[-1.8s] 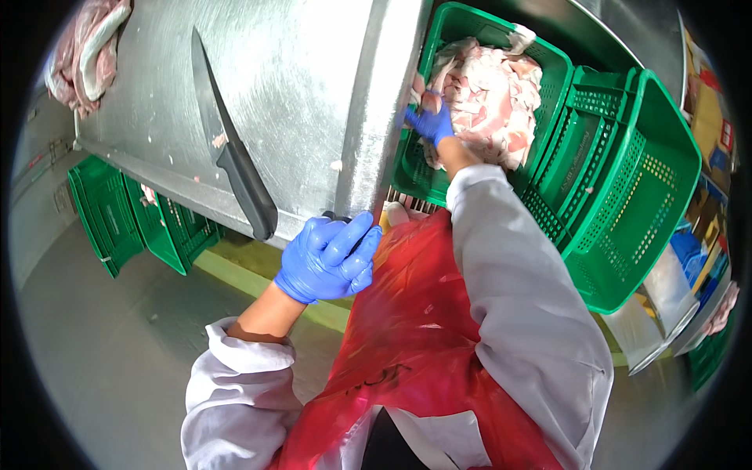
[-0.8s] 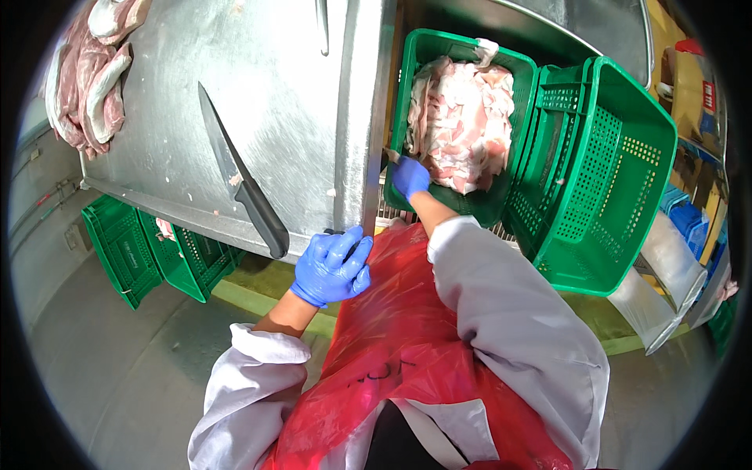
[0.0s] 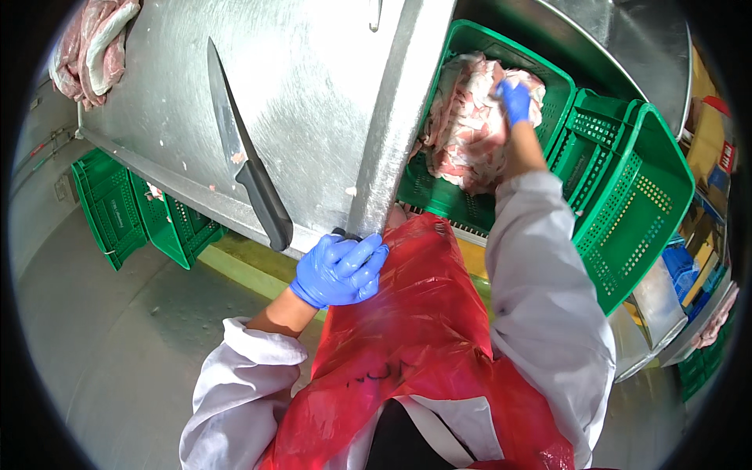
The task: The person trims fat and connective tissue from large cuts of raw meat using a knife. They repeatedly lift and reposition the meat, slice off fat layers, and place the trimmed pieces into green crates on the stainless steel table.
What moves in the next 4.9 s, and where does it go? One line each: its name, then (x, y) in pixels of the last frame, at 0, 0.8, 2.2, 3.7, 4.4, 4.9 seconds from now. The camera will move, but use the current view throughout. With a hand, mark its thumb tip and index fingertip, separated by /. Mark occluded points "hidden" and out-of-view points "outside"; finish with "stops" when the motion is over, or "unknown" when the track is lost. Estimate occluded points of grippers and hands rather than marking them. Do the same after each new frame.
large black-handled knife: (243, 155) (243, 155) (243, 155) (244, 274) (123, 220) (29, 227)
black-handled honing steel: (375, 14) (375, 14) (179, 134) (212, 157) (103, 215) (98, 287)
narrow pink fat scrap: (417, 148) (425, 191) hidden hidden hidden hidden
left hand: (377, 272)/(387, 253) (381, 262)/(390, 238) (152, 161)/(147, 158) (224, 203)/(226, 200) (163, 235)/(175, 254) (145, 253)/(136, 237)
right hand: (496, 80)/(498, 82) (442, 182)/(449, 176) (213, 163)/(217, 148) (285, 293)/(262, 232) (174, 221)/(132, 200) (129, 253)/(157, 244)

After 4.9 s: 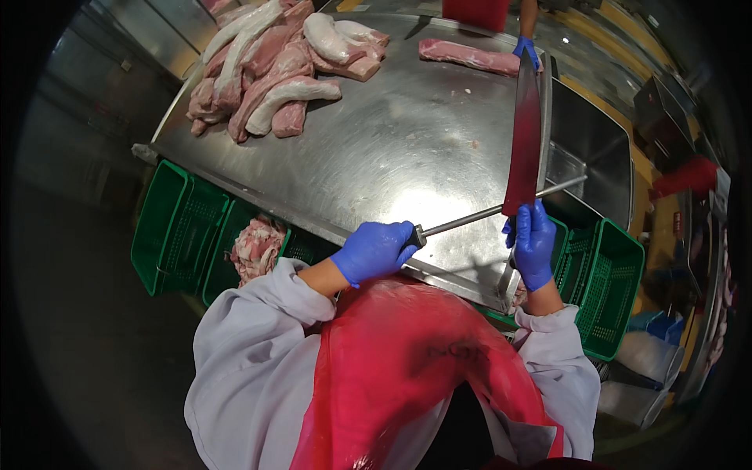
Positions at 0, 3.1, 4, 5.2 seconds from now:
large black-handled knife: (522, 170) (625, 306) (507, 258) (402, 162)
black-handled honing steel: (476, 219) (512, 147) stops
long pork loin with fat cap: (286, 94) (402, 194) (353, 159) (367, 163)
left hand: (411, 247)/(403, 236) (397, 145)/(389, 140) (364, 135)/(357, 119) (385, 140)/(389, 117)
right hand: (521, 212)/(515, 219) (702, 260)/(694, 250) (496, 274)/(490, 277) (401, 152)/(414, 134)

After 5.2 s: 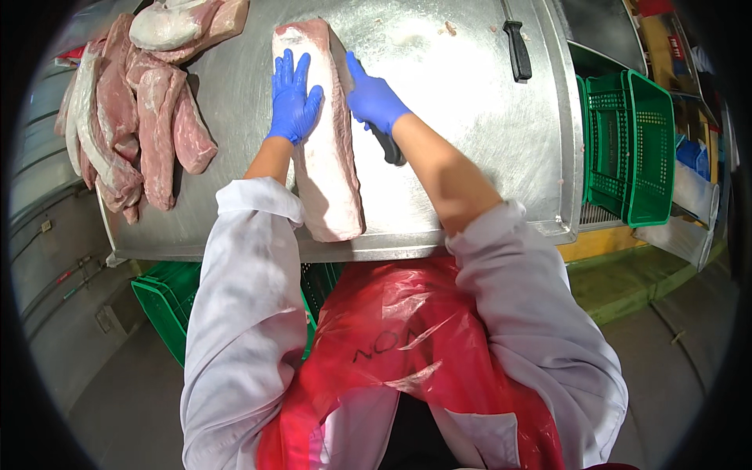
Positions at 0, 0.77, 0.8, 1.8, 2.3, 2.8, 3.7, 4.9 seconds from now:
large black-handled knife: (362, 100) (362, 110) (364, 113) (527, 251) (551, 176) (511, 127) (298, 174) (283, 70)
long pork loin with fat cap: (317, 132) (323, 122) (323, 122) (318, 104) (328, 125) (328, 118) stops
thick pink meat strip: hidden hidden hidden (358, 118) (358, 118) (386, 175) (230, 134) (239, 309)
left hand: (321, 85)/(307, 53) (327, 137)/(312, 99) (328, 136)/(312, 98) (326, 105)/(300, 87) (312, 103)/(286, 91) (351, 161)/(354, 133) (205, 172)/(206, 155) (230, 332)/(221, 325)
right hand: (354, 92)/(355, 54) (358, 120)/(357, 75) (359, 123)/(358, 78) (523, 281)/(541, 235) (554, 207)/(563, 155) (516, 155)/(515, 103) (305, 182)/(289, 144) (297, 76)/(265, 55)

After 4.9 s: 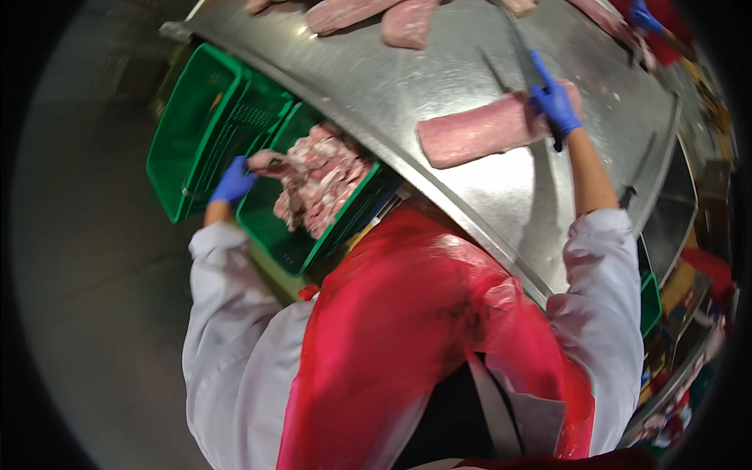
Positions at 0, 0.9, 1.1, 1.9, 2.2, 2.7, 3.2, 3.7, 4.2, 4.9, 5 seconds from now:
large black-handled knife: (531, 76) (570, 182) (561, 203) (552, 139) (528, 150) (530, 190) (532, 197) (525, 207) (529, 256) (536, 302) (526, 269)
long pork loin with fat cap: (496, 127) (518, 154) (527, 163) stops
thin pink meat strip with sinew: hidden hidden hidden hidden hidden (515, 143) (517, 146) (513, 159) (479, 178) (450, 231) (463, 239)
left hand: (258, 173)/(253, 160) (487, 111)/(485, 102) (509, 146)/(504, 150) (514, 136)/(509, 139) (511, 137)/(507, 138) (513, 133)/(508, 134) (521, 132)/(514, 132) (517, 135)/(509, 133) (452, 143)/(447, 144) (392, 199)/(389, 204) (416, 207)/(416, 211)
right hand: (534, 89)/(533, 58) (558, 197)/(585, 181) (554, 212)/(582, 199) (547, 155)/(564, 124) (531, 171)/(535, 133) (534, 201)/(534, 163) (535, 218)/(534, 178) (526, 234)/(527, 196) (530, 282)/(540, 247) (542, 330)/(547, 296) (529, 293)/(535, 256)

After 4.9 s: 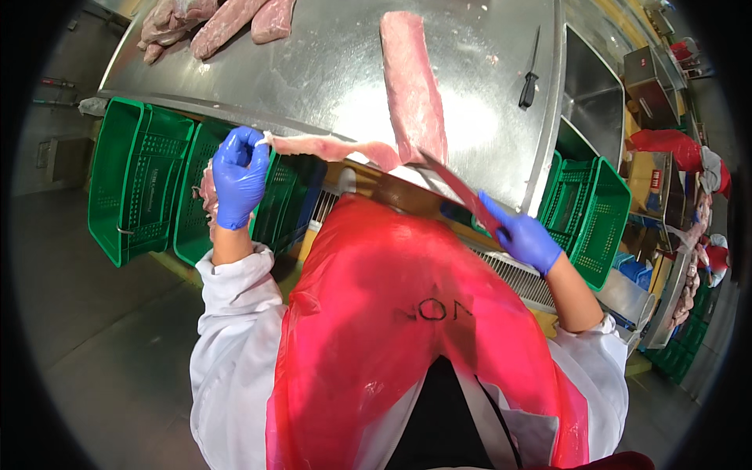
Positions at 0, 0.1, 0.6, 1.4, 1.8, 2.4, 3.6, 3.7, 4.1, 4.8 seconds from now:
large black-handled knife: (472, 202) (444, 174) (410, 171) (517, 209) (523, 260) (515, 233) (516, 179) (514, 146) (490, 139) (478, 108)
long pork loin with fat cap: (412, 89) (412, 89) (412, 89) (410, 85) (374, 49) (442, 94) (419, 102) (418, 100) (415, 103) (408, 104)
thin pink meat strip with sinew: (331, 148) (341, 143) (211, 154) hidden hidden hidden hidden hidden hidden hidden
left hand: (265, 136)/(262, 140) (282, 128)/(281, 129) (110, 165)/(106, 149) (432, 101)/(390, 65) (385, 45)/(380, 46) (422, 78)/(440, 64) (469, 94)/(462, 89) (468, 93)/(462, 88) (471, 97)/(462, 90) (483, 90)/(473, 82)
right hand: (496, 230)/(479, 189) (460, 196)/(446, 157) (443, 199)/(422, 161) (514, 232)/(527, 199) (505, 283)/(529, 264) (503, 247)/(528, 231) (511, 177)/(534, 156) (505, 155)/(526, 135) (487, 151)/(499, 126) (475, 118)/(484, 96)

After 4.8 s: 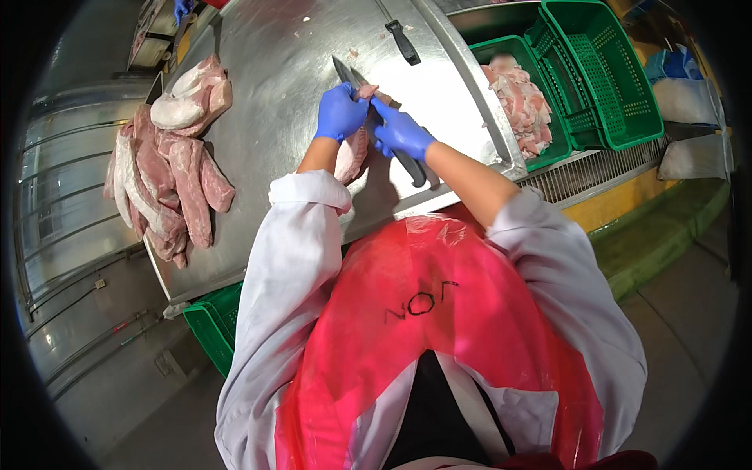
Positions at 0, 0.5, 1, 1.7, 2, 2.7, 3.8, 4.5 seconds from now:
large black-handled knife: (376, 117) (374, 173) (334, 172) (328, 216) (311, 210) (293, 253) (399, 200) (381, 189)
long pork loin with fat cap: (351, 147) (349, 137) (338, 140) (340, 142) (333, 142) (331, 152) stops
long strip of fat and meat: (364, 94) (341, 100) (309, 127) (276, 181) (257, 205) hidden (399, 165) (387, 166)
left hand: (364, 98)/(353, 100) (339, 90)/(336, 91) (303, 84)/(301, 95) (258, 84)/(265, 95) (214, 98)/(232, 103) unknown
right hand: (380, 131)/(373, 98) (377, 176)/(363, 139) (334, 174)/(329, 138) (327, 214)/(319, 178) (305, 201)/(299, 168) (287, 247)/(276, 216) (430, 200)/(396, 186) (418, 184)/(372, 184)

